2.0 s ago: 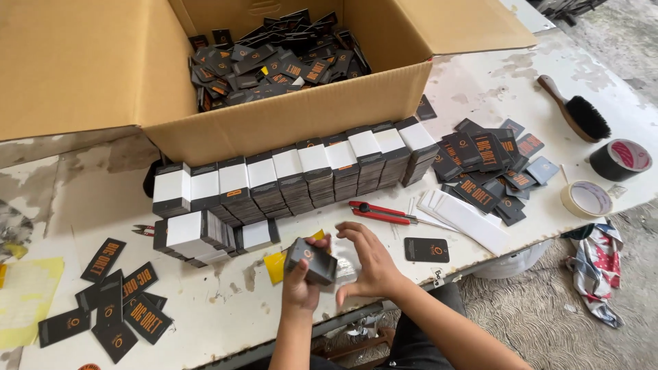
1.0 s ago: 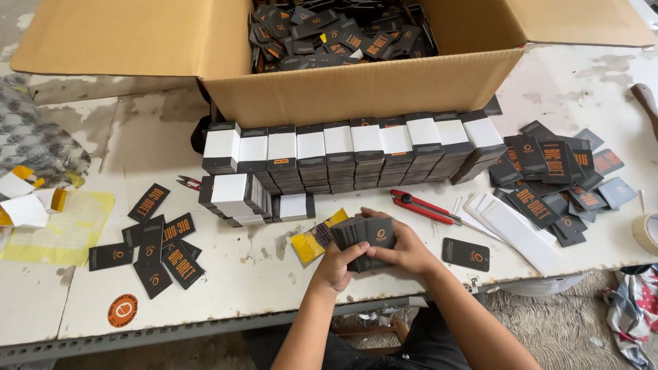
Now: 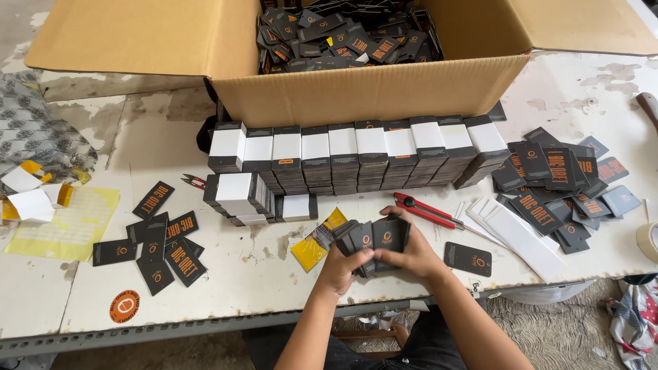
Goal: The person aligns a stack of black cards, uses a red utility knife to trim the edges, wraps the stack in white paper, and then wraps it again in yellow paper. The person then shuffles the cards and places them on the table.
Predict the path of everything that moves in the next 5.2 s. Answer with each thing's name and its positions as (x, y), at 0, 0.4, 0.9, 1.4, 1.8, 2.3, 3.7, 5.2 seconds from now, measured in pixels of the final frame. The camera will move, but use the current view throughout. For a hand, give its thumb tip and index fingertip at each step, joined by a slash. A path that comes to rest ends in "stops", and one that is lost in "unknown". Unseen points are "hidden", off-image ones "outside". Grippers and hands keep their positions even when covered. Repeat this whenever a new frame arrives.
stack of black cards: (372, 243) (371, 244) (371, 245) (370, 245) (383, 246) (394, 236) (393, 234) (382, 240)
left hand: (374, 251)/(368, 228) (380, 244)/(375, 248) (379, 247)/(376, 242) (375, 249)/(376, 238) (375, 253)/(374, 234) (374, 251)/(369, 230) (371, 245)/(370, 232) (374, 244)/(379, 238)
right hand: (373, 264)/(382, 214) (370, 280)/(382, 205) (372, 278)/(379, 204) (372, 286)/(378, 210) (389, 259)/(404, 199) (403, 224)/(416, 192) (389, 237)/(405, 192) (376, 266)/(397, 193)

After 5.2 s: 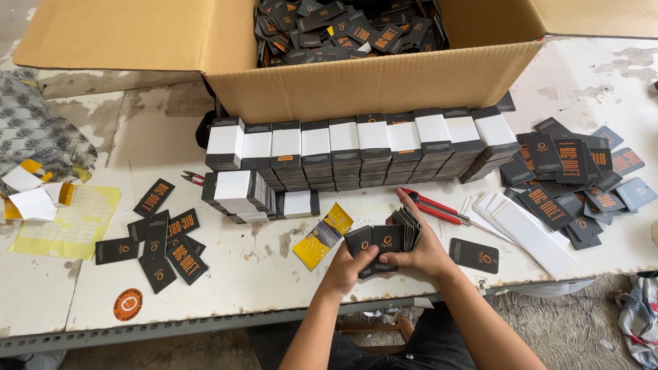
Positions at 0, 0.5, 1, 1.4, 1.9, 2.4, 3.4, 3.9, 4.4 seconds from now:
stack of black cards: (386, 239) (383, 240) (413, 226) (390, 234) (422, 219) (396, 236) (381, 235) stops
left hand: (377, 244)/(382, 237) (374, 243)/(378, 232) (366, 235)/(371, 231) (371, 236)/(376, 233) (363, 232)/(377, 227) (407, 248)/(394, 231) unknown
right hand: (379, 265)/(400, 190) (377, 270)/(396, 195) (406, 225)/(421, 187) (377, 256)/(390, 195) (405, 225)/(424, 184) (385, 237)/(388, 217) (376, 249)/(370, 221) (369, 248)/(368, 218) (374, 248)/(370, 214)

